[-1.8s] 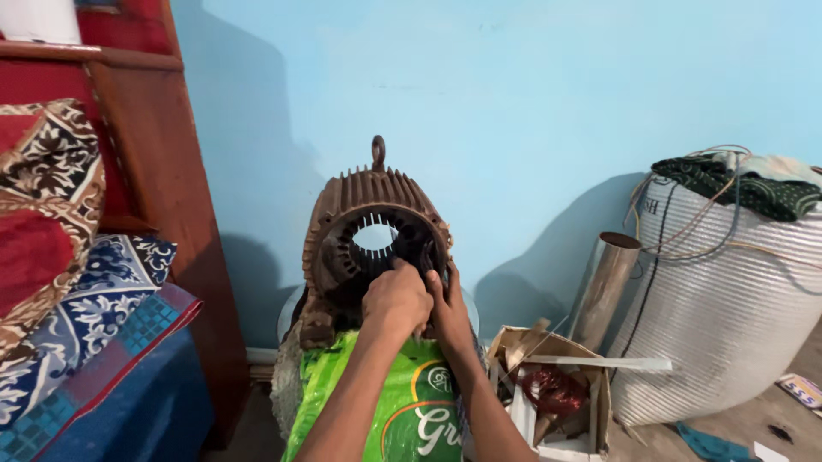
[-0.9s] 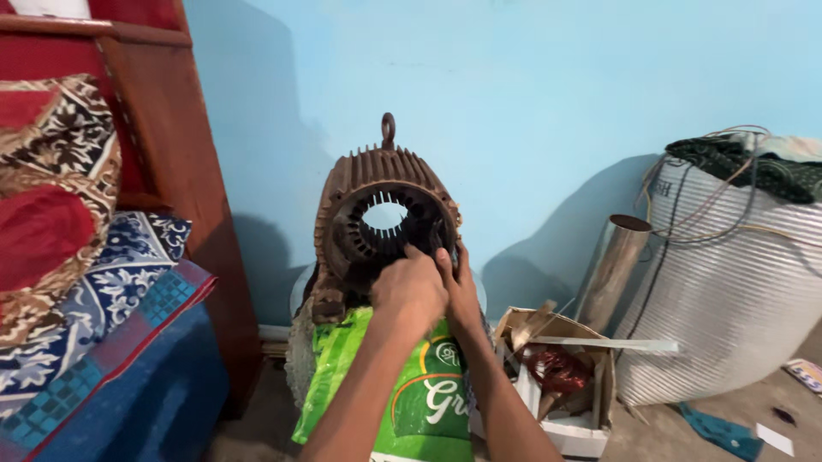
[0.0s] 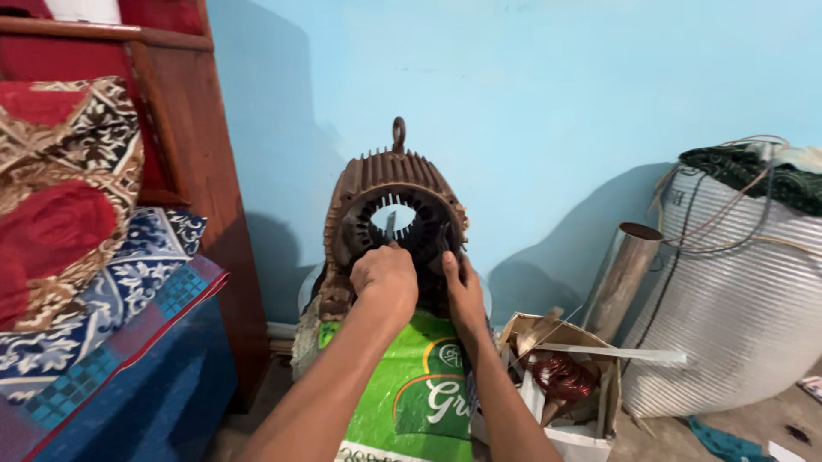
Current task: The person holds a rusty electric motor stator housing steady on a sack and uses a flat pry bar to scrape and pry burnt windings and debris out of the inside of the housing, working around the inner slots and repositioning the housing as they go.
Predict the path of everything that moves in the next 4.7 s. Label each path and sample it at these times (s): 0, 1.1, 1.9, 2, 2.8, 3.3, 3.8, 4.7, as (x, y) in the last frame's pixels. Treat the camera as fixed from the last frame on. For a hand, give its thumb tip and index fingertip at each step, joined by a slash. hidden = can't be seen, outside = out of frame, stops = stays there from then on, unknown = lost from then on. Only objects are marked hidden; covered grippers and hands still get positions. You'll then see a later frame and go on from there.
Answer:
flat metal pry bar: (390, 235) (391, 245) (397, 237) (397, 237) (398, 243) (403, 256) (402, 252) (399, 244)
left hand: (395, 275)/(388, 254) (402, 301)/(397, 271) (413, 287)/(397, 249) (414, 293)/(403, 267) (414, 299)/(400, 260) (417, 318)/(403, 273) (427, 294)/(421, 284) (407, 284)/(397, 262)

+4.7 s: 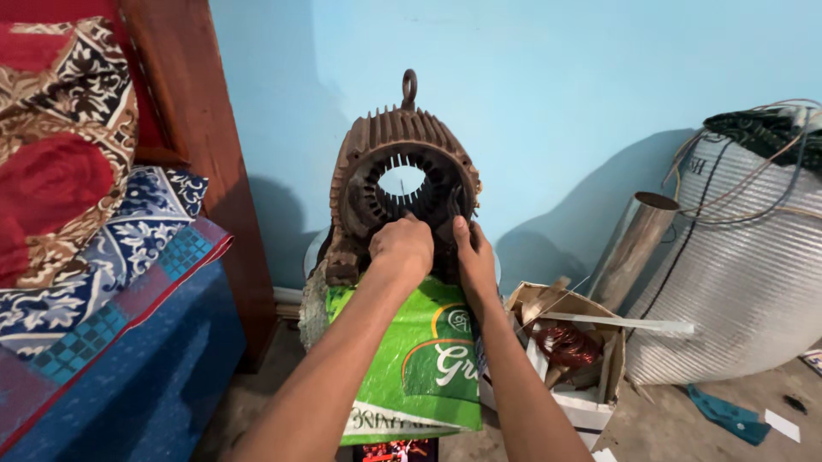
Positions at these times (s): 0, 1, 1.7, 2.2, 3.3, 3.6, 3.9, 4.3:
flat metal pry bar: (406, 209) (408, 221) (406, 215) (412, 222) (403, 221) (403, 250) (382, 223) (402, 217)
left hand: (414, 249)/(403, 227) (413, 283)/(414, 270) (418, 290)/(407, 235) (424, 284)/(421, 271) (404, 266)/(395, 229) (380, 312)/(387, 259) (338, 312)/(355, 254) (389, 262)/(388, 245)

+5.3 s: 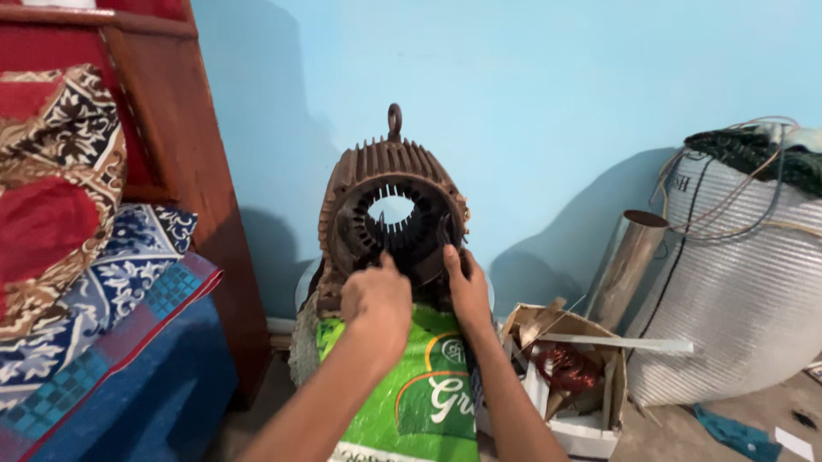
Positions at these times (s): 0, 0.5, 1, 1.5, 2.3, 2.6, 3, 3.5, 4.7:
flat metal pry bar: (384, 244) (385, 241) (387, 247) (383, 236) (385, 253) (384, 252) (384, 256) (379, 243) (414, 325)
left hand: (385, 303)/(380, 248) (389, 310)/(384, 252) (396, 304)/(380, 253) (394, 303)/(386, 252) (395, 299)/(373, 249) (390, 298)/(373, 249) (395, 316)/(377, 256) (383, 307)/(372, 251) (336, 371)/(327, 348)
right hand: (449, 249)/(446, 255) (453, 248)/(449, 252) (453, 248)/(449, 251) (451, 247)/(449, 252) (449, 249)/(450, 252) (448, 249)/(445, 253) (449, 249)/(444, 259) (452, 250)/(451, 254) (408, 400)/(409, 391)

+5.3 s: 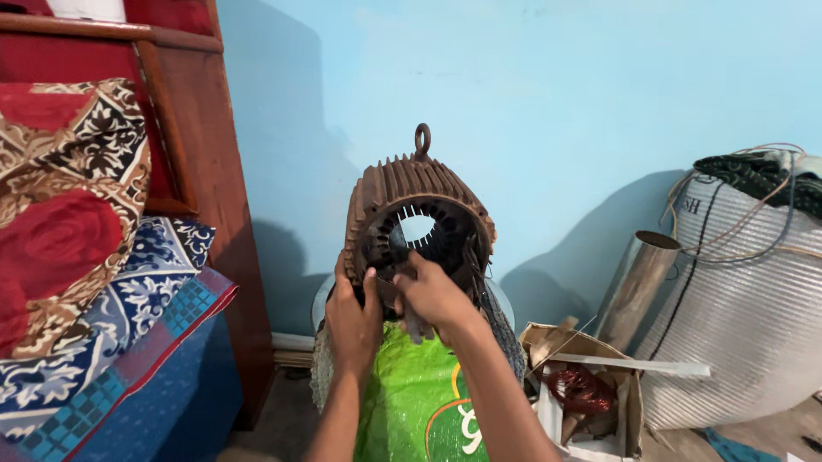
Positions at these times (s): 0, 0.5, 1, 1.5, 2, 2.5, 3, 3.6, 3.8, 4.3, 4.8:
flat metal pry bar: (405, 276) (393, 308) (393, 304) (386, 293) (390, 285) (400, 312) (424, 326) (420, 281) (400, 276) (401, 274) (405, 289)
left hand: (371, 271)/(347, 251) (367, 264)/(350, 243) (365, 270)/(349, 253) (364, 275)/(353, 274) (362, 276)/(351, 271) (365, 274)/(354, 266) (369, 271)/(354, 269) (370, 275)/(354, 263) (370, 273)/(360, 267) (369, 273)/(354, 256) (367, 273)/(354, 258)
right hand: (398, 284)/(395, 271) (384, 299)/(386, 261) (390, 314)/(400, 269) (383, 293)/(400, 268) (375, 286)/(393, 267) (396, 311)/(405, 271) (420, 349)/(410, 283) (410, 289)/(416, 259) (390, 280)/(403, 253) (393, 282)/(394, 274) (404, 295)/(416, 256)

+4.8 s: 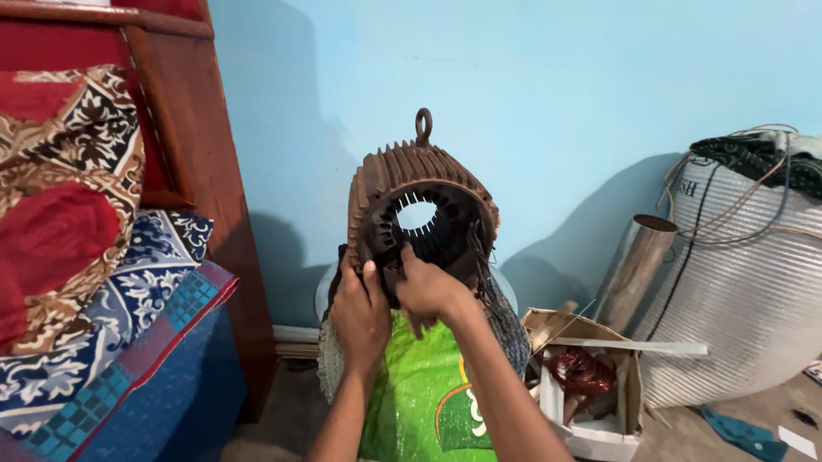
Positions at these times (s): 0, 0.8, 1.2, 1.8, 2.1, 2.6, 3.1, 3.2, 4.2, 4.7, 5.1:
flat metal pry bar: (405, 278) (401, 266) (442, 286) (396, 274) (400, 277) (421, 273) (392, 264) (397, 277) (391, 258) stops
right hand: (405, 285)/(415, 245) (386, 265)/(389, 242) (437, 293)/(436, 258) (387, 262)/(384, 252) (390, 263)/(384, 255) (414, 276)/(407, 249) (385, 252)/(381, 252) (387, 255)/(379, 252) (381, 250)/(382, 258) (380, 253)/(376, 250) (385, 255)/(384, 250)

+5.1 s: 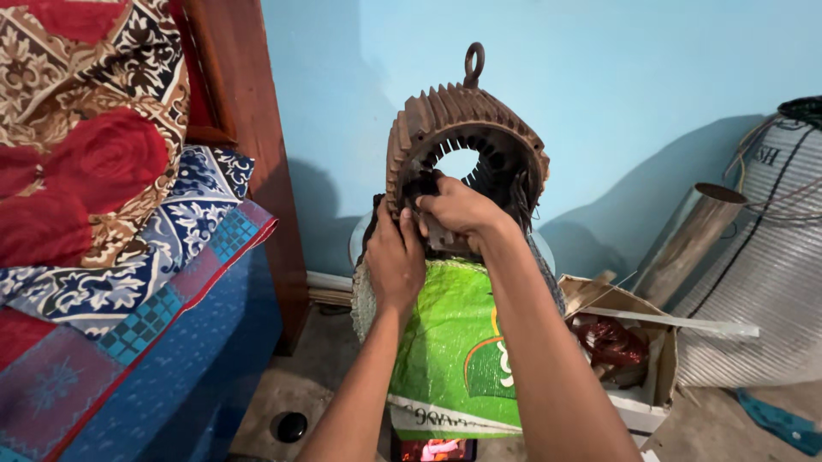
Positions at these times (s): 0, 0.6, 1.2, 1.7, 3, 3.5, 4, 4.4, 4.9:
flat metal pry bar: (430, 214) (432, 218) (436, 209) (431, 211) (436, 207) (430, 225) (436, 247) (419, 245) (422, 255)
left hand: (406, 209)/(393, 197) (406, 209)/(397, 200) (408, 207)/(396, 196) (406, 209)/(395, 197) (407, 210)/(394, 199) (407, 210)/(399, 200) (405, 213)/(392, 198) (403, 216)/(396, 207) (395, 218)/(381, 215)
right hand: (422, 205)/(421, 201) (422, 199)/(420, 197) (423, 191)/(428, 208) (415, 200)/(419, 212) (424, 187)/(417, 191) (424, 204)/(411, 199) (426, 215)/(415, 202) (414, 212)/(409, 202) (418, 233)/(425, 192)

